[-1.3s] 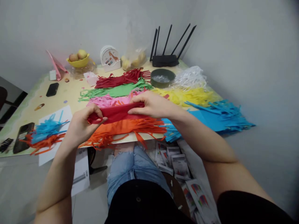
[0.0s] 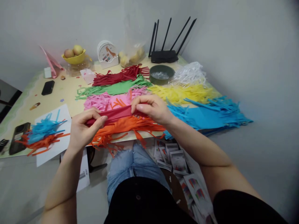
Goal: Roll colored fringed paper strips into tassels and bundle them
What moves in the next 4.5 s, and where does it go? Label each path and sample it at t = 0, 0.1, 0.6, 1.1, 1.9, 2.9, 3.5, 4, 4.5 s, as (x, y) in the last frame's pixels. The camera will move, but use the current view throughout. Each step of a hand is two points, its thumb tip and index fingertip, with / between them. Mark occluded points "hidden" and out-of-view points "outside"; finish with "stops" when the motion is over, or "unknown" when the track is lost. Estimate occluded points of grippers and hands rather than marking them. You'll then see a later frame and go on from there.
red fringed paper strip: (115, 114) (116, 113) (117, 113) (117, 115) (118, 112) (124, 112) (117, 114) (111, 106) (121, 115)
left hand: (105, 118)/(100, 128) (106, 117)/(95, 126) (106, 116)/(103, 115) (104, 118)/(104, 122) (107, 117)/(108, 114) (117, 117)/(119, 117) (113, 112)/(116, 110) (99, 97)/(100, 101) (110, 105)/(111, 110)
right hand: (134, 109)/(134, 114) (129, 111)/(133, 113) (131, 110)/(130, 109) (134, 112)/(129, 115) (129, 112)/(124, 111) (130, 118)/(123, 111) (119, 112)/(116, 112) (136, 74)/(133, 76) (157, 75)/(160, 72)

